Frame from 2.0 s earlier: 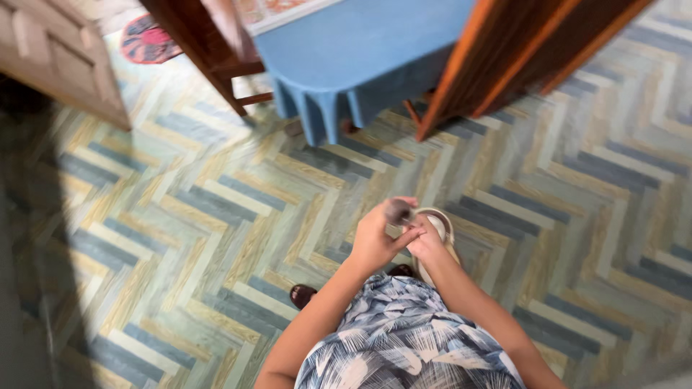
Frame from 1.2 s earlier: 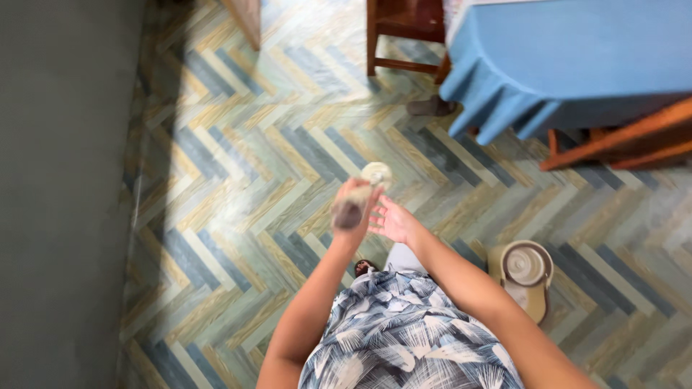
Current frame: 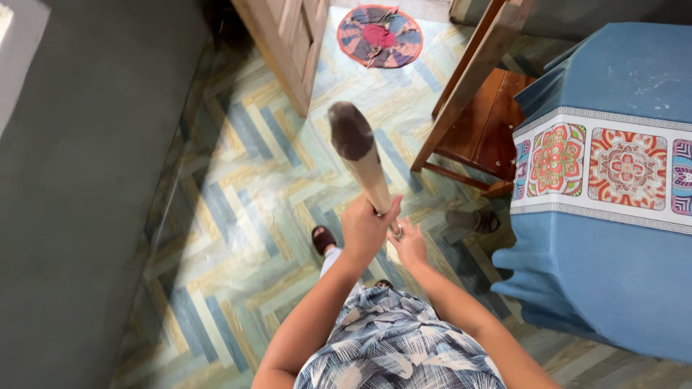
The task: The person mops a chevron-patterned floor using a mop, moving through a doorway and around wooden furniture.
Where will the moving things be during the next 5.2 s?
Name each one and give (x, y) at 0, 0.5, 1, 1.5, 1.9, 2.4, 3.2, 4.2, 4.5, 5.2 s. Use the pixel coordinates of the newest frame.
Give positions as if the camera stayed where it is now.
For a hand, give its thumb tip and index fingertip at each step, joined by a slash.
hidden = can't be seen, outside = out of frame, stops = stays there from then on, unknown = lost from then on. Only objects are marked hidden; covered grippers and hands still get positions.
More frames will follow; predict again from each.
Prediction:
spin mop with cream handle: (381, 200) (387, 143) (408, 30) outside outside outside outside (418, 23) (435, 11) (429, 2)
round patchwork doormat: (379, 37) (379, 37) (379, 37) (379, 37) (379, 37) (379, 37) (384, 25) outside outside outside
left hand: (400, 199)/(382, 203) (378, 133)/(387, 120) (400, 41)/(417, 10) (375, 17)/outside outside (383, 30)/(382, 27) (369, 39)/(367, 43) outside outside outside/(343, 1)
right hand: (385, 234)/(395, 216) (399, 150)/(388, 145) (422, 42)/(409, 40) outside/(421, 2) outside outside outside (398, 46)/(413, 55) (419, 33)/(435, 34) (420, 34)/(432, 23)

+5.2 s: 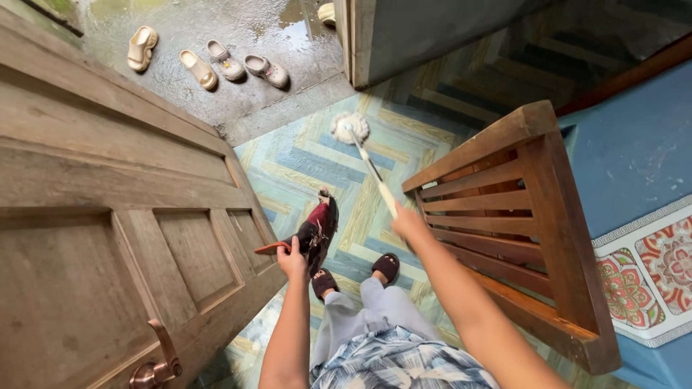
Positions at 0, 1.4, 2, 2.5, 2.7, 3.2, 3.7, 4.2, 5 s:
spin mop with cream handle: (376, 178) (337, 235) (324, 270) (292, 217) (313, 250) (291, 188) (383, 171) (300, 249) (365, 255)
round patchwork doormat: (316, 231) (289, 246) (268, 253) (266, 248) (264, 249) (280, 239) (335, 205) (258, 249) (333, 286)
left hand: (294, 230)/(293, 237) (278, 247)/(279, 253) (264, 253)/(265, 258) (259, 257)/(263, 261) (261, 254)/(266, 259) (280, 246)/(281, 248) (304, 216)/(305, 218) (271, 241)/(272, 248) (303, 286)/(305, 285)
right hand: (393, 222)/(394, 197) (365, 287)/(365, 266) (356, 333)/(357, 305) (328, 263)/(327, 245) (362, 292)/(357, 269) (342, 218)/(339, 201) (400, 225)/(403, 203) (335, 297)/(330, 270) (380, 322)/(384, 293)

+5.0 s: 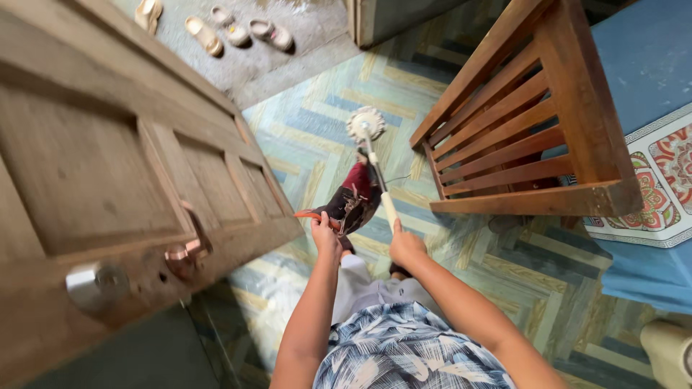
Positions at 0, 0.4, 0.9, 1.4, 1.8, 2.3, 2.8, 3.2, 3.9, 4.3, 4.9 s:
spin mop with cream handle: (379, 182) (352, 229) (434, 207) (372, 274) (344, 252) (307, 226) (312, 263) (310, 247) (332, 258) (343, 261) (373, 278)
round patchwork doormat: (351, 200) (323, 257) (367, 223) (324, 271) (316, 291) (319, 275) (305, 285) (316, 280) (324, 285) (339, 267) (330, 269)
left hand: (321, 208)/(322, 208) (326, 250)/(329, 255) (338, 251)/(342, 253) (310, 289)/(314, 292) (292, 309)/(297, 315) (288, 309)/(291, 310) (280, 311)/(285, 315) (288, 311)/(292, 312) (305, 308)/(308, 311) (315, 296)/(318, 297) (317, 286)/(319, 289)
right hand: (397, 244)/(400, 218) (406, 272)/(398, 247) (456, 264)/(459, 242) (400, 334)/(404, 306) (371, 310)/(371, 283) (339, 266)/(336, 245) (354, 307)/(351, 286) (345, 287)/(343, 271) (372, 302)/(369, 278) (382, 311)/(377, 285) (403, 343)/(403, 318)

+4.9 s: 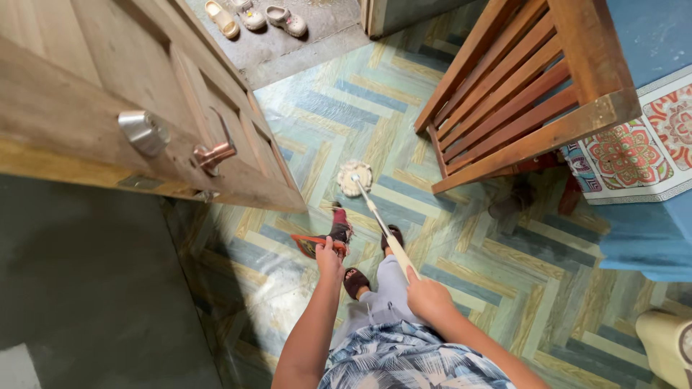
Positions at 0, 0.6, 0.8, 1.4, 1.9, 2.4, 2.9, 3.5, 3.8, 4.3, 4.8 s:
spin mop with cream handle: (382, 224) (401, 173) (411, 173) (437, 172) (420, 105) (408, 75) (406, 68) (409, 80) (425, 132) (426, 158) (379, 186)
round patchwork doormat: (336, 231) (347, 208) (349, 195) (366, 191) (361, 171) (332, 129) (333, 67) (323, 87) stops
left hand: (326, 231)/(328, 234) (340, 198)/(343, 203) (351, 181)/(353, 185) (363, 167)/(365, 171) (355, 130)/(354, 135) (351, 60)/(351, 61) (308, 49)/(299, 51) (397, 138)/(401, 106) (429, 190)/(444, 174) (439, 204)/(444, 192) (410, 218)/(408, 212)
right hand: (410, 284)/(409, 264) (439, 230)/(435, 210) (440, 231)/(440, 215) (464, 229)/(463, 211) (435, 159)/(437, 147) (414, 131)/(421, 119) (417, 120)/(424, 109) (419, 140)/(427, 124) (439, 193)/(443, 176) (447, 224)/(447, 198) (422, 246)/(414, 218)

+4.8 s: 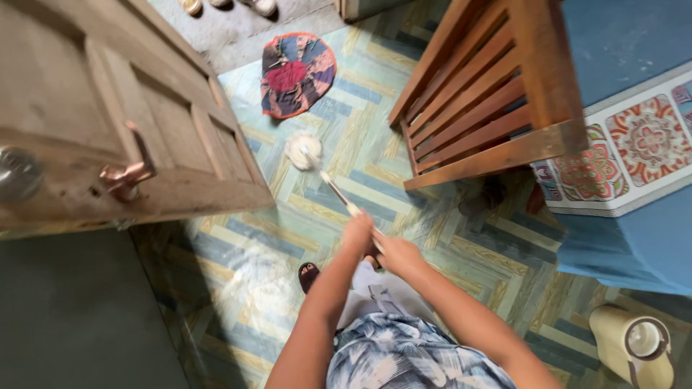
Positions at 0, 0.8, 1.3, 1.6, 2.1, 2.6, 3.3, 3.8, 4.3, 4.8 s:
spin mop with cream handle: (341, 196) (268, 212) (240, 192) (223, 201) (182, 165) (193, 241) (175, 256) (286, 200) (207, 199) (226, 152)
paneled wooden door: (124, 119) (124, 119) (76, 126) outside stops
left hand: (373, 228)/(371, 221) (251, 225)/(243, 204) (210, 241)/(205, 224) (260, 232)/(264, 217) (215, 256)/(208, 220) (228, 291)/(232, 256) (223, 283)/(221, 260) (321, 236)/(322, 221) (266, 215)/(251, 194) (272, 187)/(271, 173)
right hand: (378, 263)/(373, 233) (300, 262)/(296, 241) (274, 236)/(274, 219) (254, 260)/(258, 243) (205, 221)/(215, 201) (208, 311)/(208, 282) (203, 310)/(203, 288) (289, 255)/(295, 235) (253, 223)/(251, 217) (231, 187)/(239, 173)

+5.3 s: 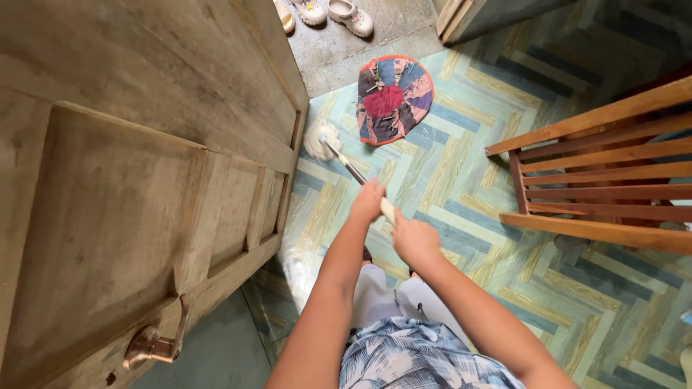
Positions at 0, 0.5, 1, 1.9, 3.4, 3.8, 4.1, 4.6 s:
spin mop with cream handle: (358, 175) (356, 250) (350, 343) (197, 364) (404, 318) (372, 268) (331, 240) (293, 242)
paneled wooden door: (151, 178) (151, 178) (151, 178) (208, 155) (438, 127) stops
left hand: (385, 204)/(384, 195) (394, 279)/(385, 266) (375, 328)/(367, 320) (205, 361)/(195, 355) (431, 316)/(439, 290) (404, 286)/(407, 261) (370, 283)/(371, 274) (339, 289)/(341, 278)
right hand: (393, 234)/(397, 212) (415, 312)/(403, 291) outside/(377, 363) (210, 283)/(180, 292) (470, 335)/(448, 321) (419, 336)/(420, 308) (370, 305)/(371, 282) (337, 299)/(343, 286)

